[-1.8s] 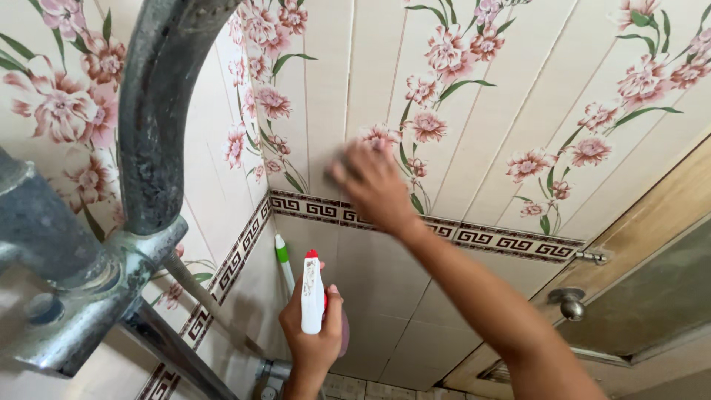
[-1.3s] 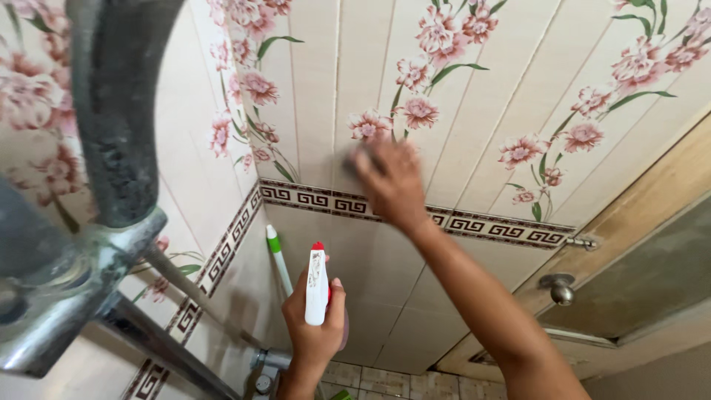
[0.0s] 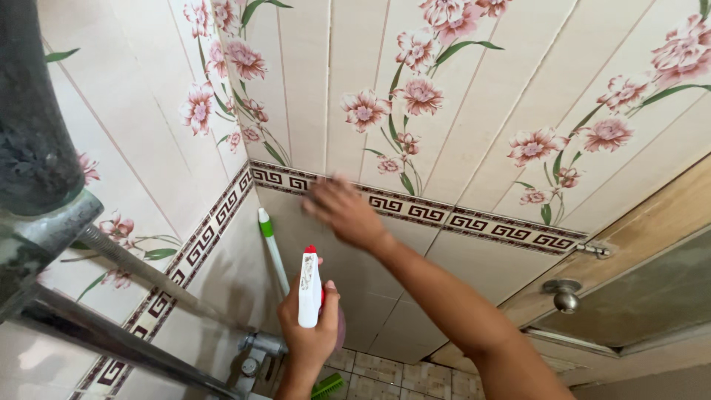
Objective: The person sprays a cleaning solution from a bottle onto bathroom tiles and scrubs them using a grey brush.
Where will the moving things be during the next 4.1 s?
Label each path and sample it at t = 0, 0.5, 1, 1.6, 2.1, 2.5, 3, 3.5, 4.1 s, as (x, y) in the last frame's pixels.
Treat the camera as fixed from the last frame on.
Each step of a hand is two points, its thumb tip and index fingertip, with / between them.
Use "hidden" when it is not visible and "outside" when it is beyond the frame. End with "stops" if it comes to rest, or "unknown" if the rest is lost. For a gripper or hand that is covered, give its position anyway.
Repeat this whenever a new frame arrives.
spray bottle with white and red trigger head: (313, 298) (314, 283) (327, 271) (360, 272) (375, 273) (381, 281) (385, 281) (409, 280) (427, 284)
round grey scrub brush: (320, 198) (354, 135) (354, 222) (474, 136) (406, 226) (481, 149) (419, 230) (461, 214) (543, 163)
left hand: (328, 284)/(319, 261) (330, 271)/(322, 249) (345, 263)/(341, 237) (377, 265)/(375, 241) (390, 267)/(386, 243) (397, 273)/(391, 249) (399, 273)/(394, 249) (424, 274)/(420, 251) (441, 279)/(439, 257)
right hand: (330, 213)/(309, 199) (360, 152)/(346, 126) (355, 243)/(337, 229) (457, 150)/(469, 126) (418, 240)/(394, 224) (467, 162)/(477, 143) (427, 238)/(409, 224) (457, 223)/(456, 210) (518, 179)/(537, 159)

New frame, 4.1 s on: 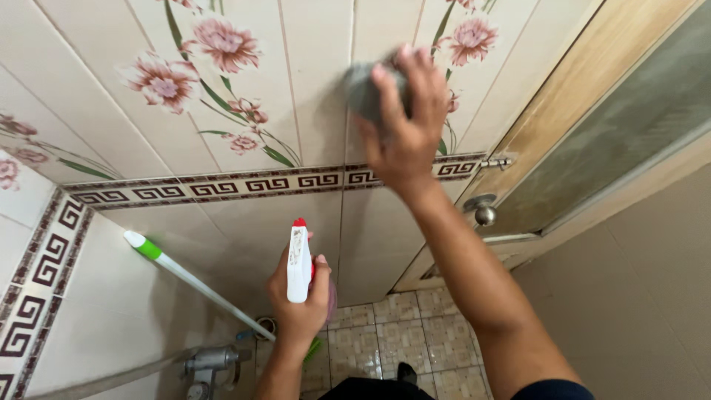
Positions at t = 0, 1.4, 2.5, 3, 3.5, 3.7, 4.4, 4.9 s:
spray bottle with white and red trigger head: (304, 271) (359, 264) (408, 258) (423, 247) (435, 244) (426, 249) (367, 287) (352, 295)
round grey scrub brush: (378, 92) (393, 209) (491, 124) (468, 198) (476, 199) (448, 227) (431, 192) (421, 195)
left hand: (319, 259)/(309, 235) (374, 252)/(364, 229) (423, 253)/(415, 223) (436, 243)/(429, 216) (447, 242)/(443, 214) (437, 248)/(435, 227) (378, 288)/(371, 266) (363, 292)/(353, 271)
right hand: (361, 119)/(368, 90) (396, 215)/(383, 209) (477, 141)/(504, 118) (452, 204)/(483, 187) (461, 205)/(494, 188) (436, 230)/(459, 217) (419, 204)/(436, 189) (418, 205)/(422, 195)

